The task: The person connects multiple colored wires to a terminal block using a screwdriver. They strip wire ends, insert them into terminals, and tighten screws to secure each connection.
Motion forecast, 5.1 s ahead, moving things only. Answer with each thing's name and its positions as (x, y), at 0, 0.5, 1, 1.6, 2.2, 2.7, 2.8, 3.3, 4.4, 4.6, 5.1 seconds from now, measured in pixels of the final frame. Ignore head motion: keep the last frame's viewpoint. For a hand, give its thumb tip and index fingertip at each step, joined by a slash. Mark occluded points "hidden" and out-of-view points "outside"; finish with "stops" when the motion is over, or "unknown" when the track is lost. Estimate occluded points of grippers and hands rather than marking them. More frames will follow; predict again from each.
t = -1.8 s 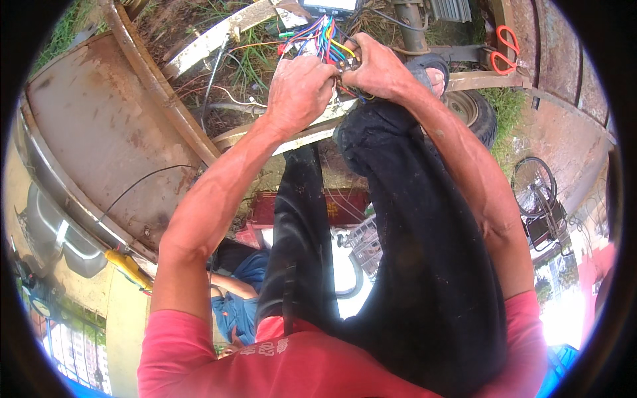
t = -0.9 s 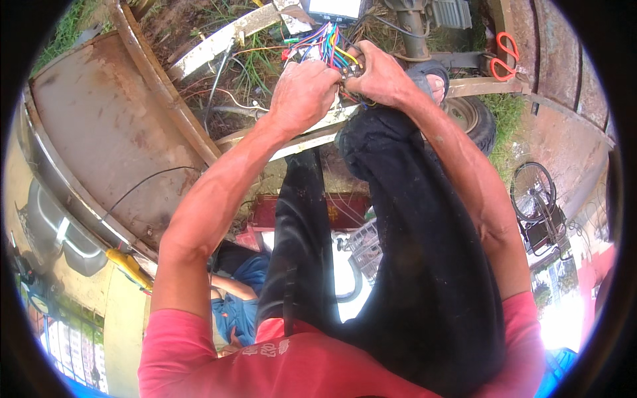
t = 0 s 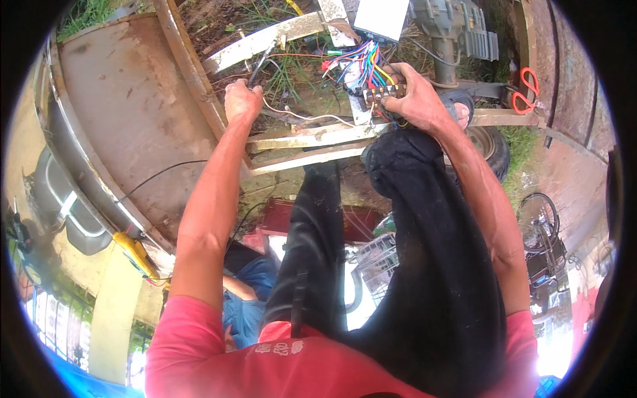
black terminal block: (384, 93) (383, 92) (381, 94) (383, 94) (380, 95) (374, 94) stops
metal T-handle socket wrench: (249, 84) (252, 80) (263, 112) (266, 93) (265, 128) (271, 182) (269, 183) (321, 178) stops
left hand: (256, 86)/(244, 82) (257, 85)/(255, 84) (263, 119)/(265, 112) (274, 97)/(271, 95) (278, 113)/(282, 103) (243, 208)/(269, 185) (211, 224)/(259, 196) (284, 243)/(295, 217) (266, 212)/(300, 189) stops
right hand: (387, 98)/(391, 67) (384, 100)/(389, 69) (376, 106)/(391, 68) (379, 104)/(392, 67) (374, 105)/(390, 69) (371, 103)/(386, 68) stops

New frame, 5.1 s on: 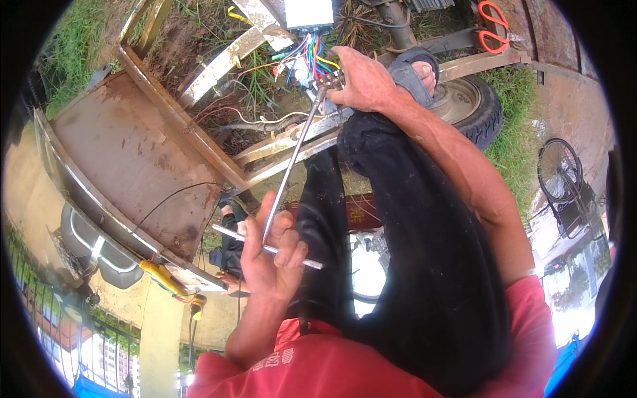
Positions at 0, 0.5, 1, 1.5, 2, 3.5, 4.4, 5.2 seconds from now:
metal T-handle socket wrench: (287, 174) (285, 173) (300, 169) (288, 166) (282, 163) (280, 170) (299, 166) (289, 158)
left hand: (245, 218)/(269, 192) (241, 219)/(268, 190) (300, 226)/(296, 188) (251, 240)/(269, 212) (274, 247)/(268, 218) (272, 238)/(219, 190) (300, 239)/(310, 208) (268, 210)/(284, 165)

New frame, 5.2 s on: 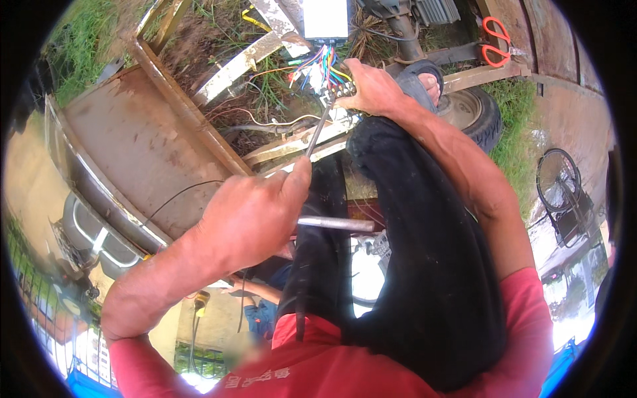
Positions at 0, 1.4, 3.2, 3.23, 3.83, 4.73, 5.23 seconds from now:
metal T-handle socket wrench: (308, 157) (293, 162) (313, 170) (312, 171) (276, 162) (237, 127) (234, 126)
left hand: (285, 204)/(303, 164) (268, 198)/(273, 182) (317, 217)/(308, 190) (318, 217)/(308, 191) (246, 210)/(260, 180) (266, 171)/(261, 159) (265, 171)/(258, 157)

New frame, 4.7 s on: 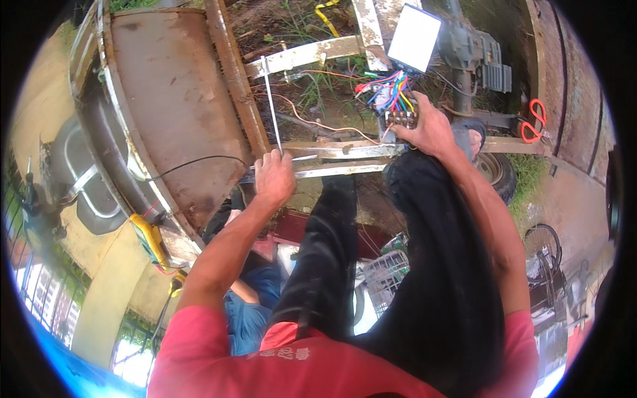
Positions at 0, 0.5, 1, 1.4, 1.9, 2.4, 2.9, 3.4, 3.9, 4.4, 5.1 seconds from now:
long pale orange wire: (333, 74) (333, 74) (333, 74) (333, 74) (333, 74) (333, 74) (333, 74) (346, 82) (355, 104) (344, 116) (337, 109)
short orange controller wire: hidden hidden hidden (406, 85) (410, 83) (416, 80) stops
left hand: (287, 168)/(286, 154) (289, 168)/(285, 151) (358, 96)/(351, 95) (382, 104)/(378, 103) (337, 88)/(338, 86) (355, 122)/(351, 115) (363, 90)/(352, 71) (350, 97)/(349, 98) (358, 134)/(358, 124) (344, 150)/(344, 147) (334, 145)/(333, 139)
right hand: (396, 128)/(414, 93) (396, 127)/(414, 92) (399, 125)/(416, 90) (403, 100)/(406, 79) (418, 80)/(410, 76) (431, 81)/(422, 76) (435, 99)/(427, 93) (438, 94)/(429, 88) (437, 79)/(427, 76) (436, 83)/(425, 78) (433, 84)/(425, 78)

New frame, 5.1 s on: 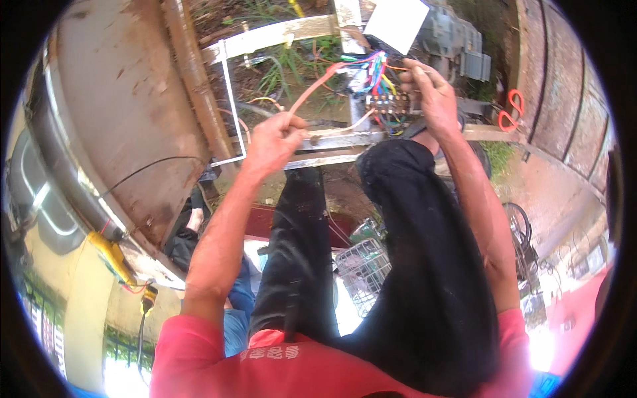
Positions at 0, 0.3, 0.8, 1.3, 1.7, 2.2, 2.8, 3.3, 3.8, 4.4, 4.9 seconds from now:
metal T-handle socket wrench: (232, 101) (232, 101) (232, 101) (232, 101) (229, 99) (212, 131) (343, 173) (356, 170) (364, 174) (398, 146) (373, 163)
long pale orange wire: (306, 95) (288, 88) (310, 84) stops
left hand: (302, 134)/(301, 128) (282, 118)/(282, 119) (331, 116)/(326, 105) (336, 130)/(332, 122) (246, 144)/(242, 126) (204, 172)/(213, 159) (309, 245)/(318, 227) (323, 232)/(335, 215) (332, 245)/(344, 222) (372, 147)/(371, 171) (321, 176)/(323, 130)
right hand: (415, 69)/(405, 63) (402, 87)/(411, 67) (385, 104)/(394, 78) (383, 110)/(391, 83) (384, 111)/(393, 80) (380, 110)/(393, 78) (374, 111)/(390, 80) (378, 111)/(390, 83) (374, 112)/(387, 79) stops

